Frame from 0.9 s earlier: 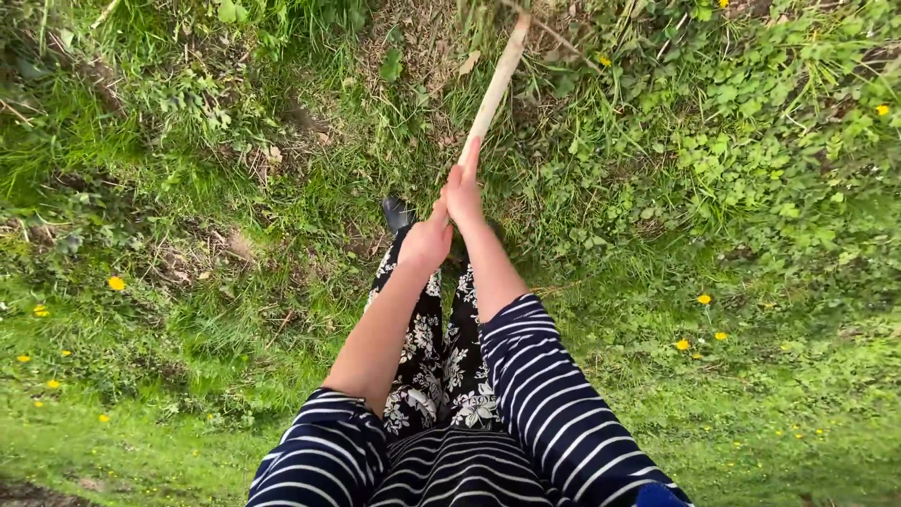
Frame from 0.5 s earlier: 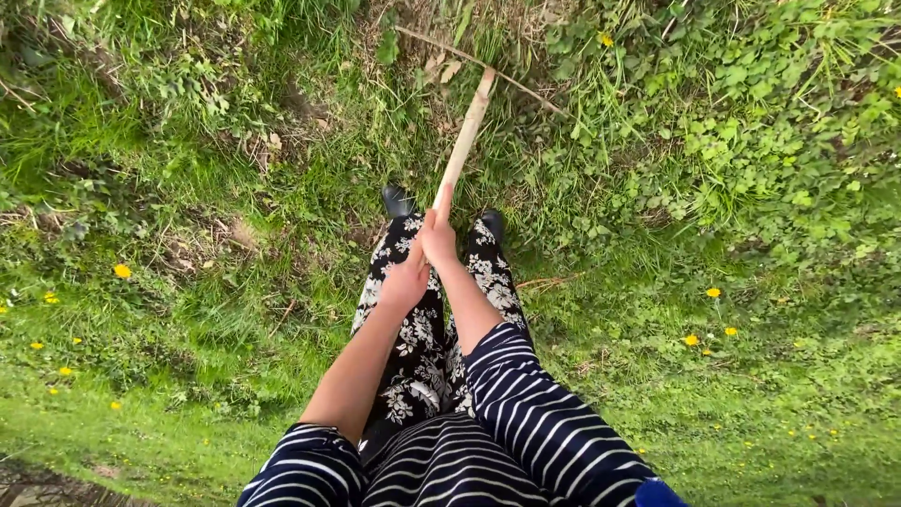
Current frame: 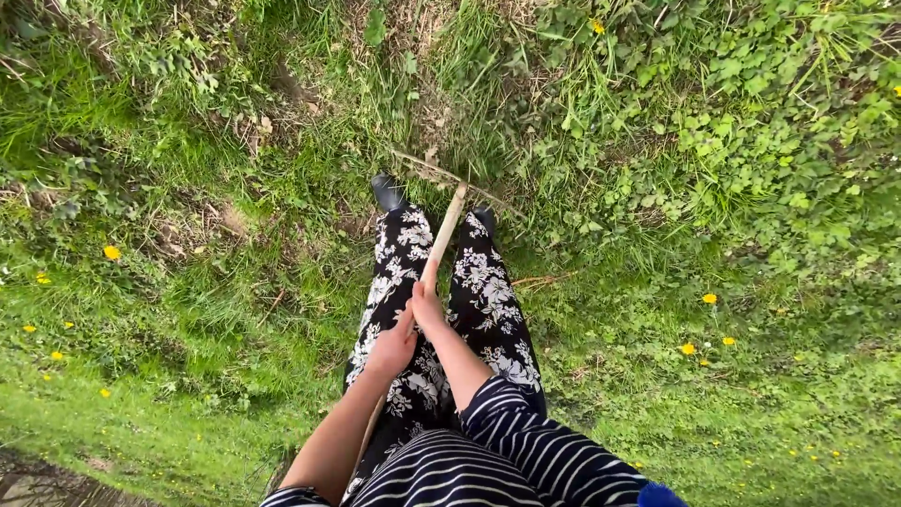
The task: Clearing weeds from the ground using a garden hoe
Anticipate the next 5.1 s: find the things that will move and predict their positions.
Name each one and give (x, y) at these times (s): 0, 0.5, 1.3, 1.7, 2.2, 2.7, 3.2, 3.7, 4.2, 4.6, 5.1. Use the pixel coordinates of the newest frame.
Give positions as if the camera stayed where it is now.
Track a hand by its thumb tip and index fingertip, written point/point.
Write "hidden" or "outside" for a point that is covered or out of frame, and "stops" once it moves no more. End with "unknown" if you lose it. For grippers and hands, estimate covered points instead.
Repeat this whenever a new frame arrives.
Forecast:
wooden-handled garden rake: (434, 261) (528, 162) (526, 159) (477, 224) (412, 301) (418, 181) (388, 158) (383, 200) (389, 270) (398, 288) (501, 201)
left hand: (416, 335)/(416, 305) (485, 243)/(487, 209) (490, 238)/(494, 203) (442, 286)/(447, 255) (382, 352)/(389, 325) (385, 256)/(389, 222) (375, 236)/(366, 200) (370, 286)/(364, 252) (374, 337)/(373, 308) (384, 358)/(382, 324) (470, 258)/(473, 228)
right hand: (415, 283)/(434, 261) (505, 182)/(525, 162) (502, 186)/(524, 168) (450, 235)/(474, 219) (396, 309)/(417, 293) (389, 204)/(417, 182) (370, 178)/(389, 152) (363, 236)/(381, 211) (373, 291)/(391, 271) (381, 313)/(400, 284) (475, 212)/(506, 192)

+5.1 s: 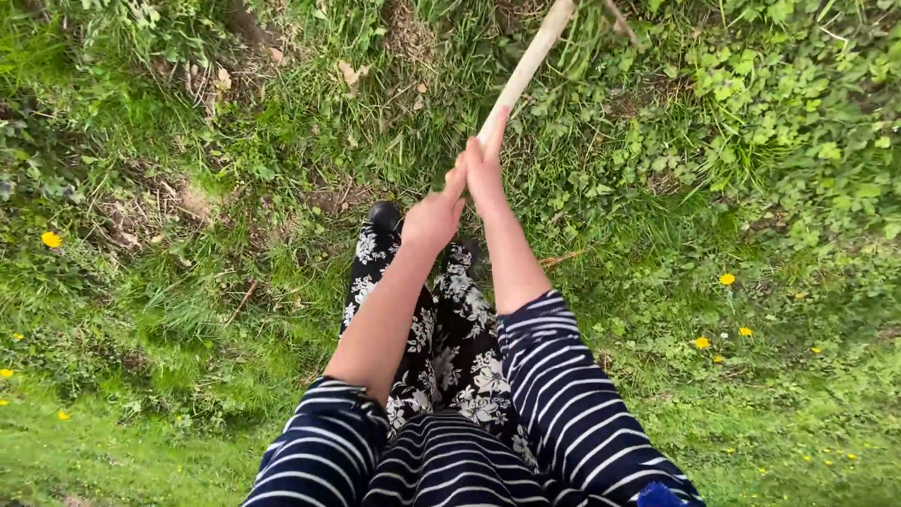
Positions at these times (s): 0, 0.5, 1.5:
wooden-handled garden rake: (497, 121) (481, 157) (498, 212)
left hand: (462, 200)/(463, 161) (450, 244)/(449, 209) (460, 285)/(462, 258)
right hand: (466, 134)/(503, 110) (451, 192)/(477, 162) (468, 235)/(500, 208)

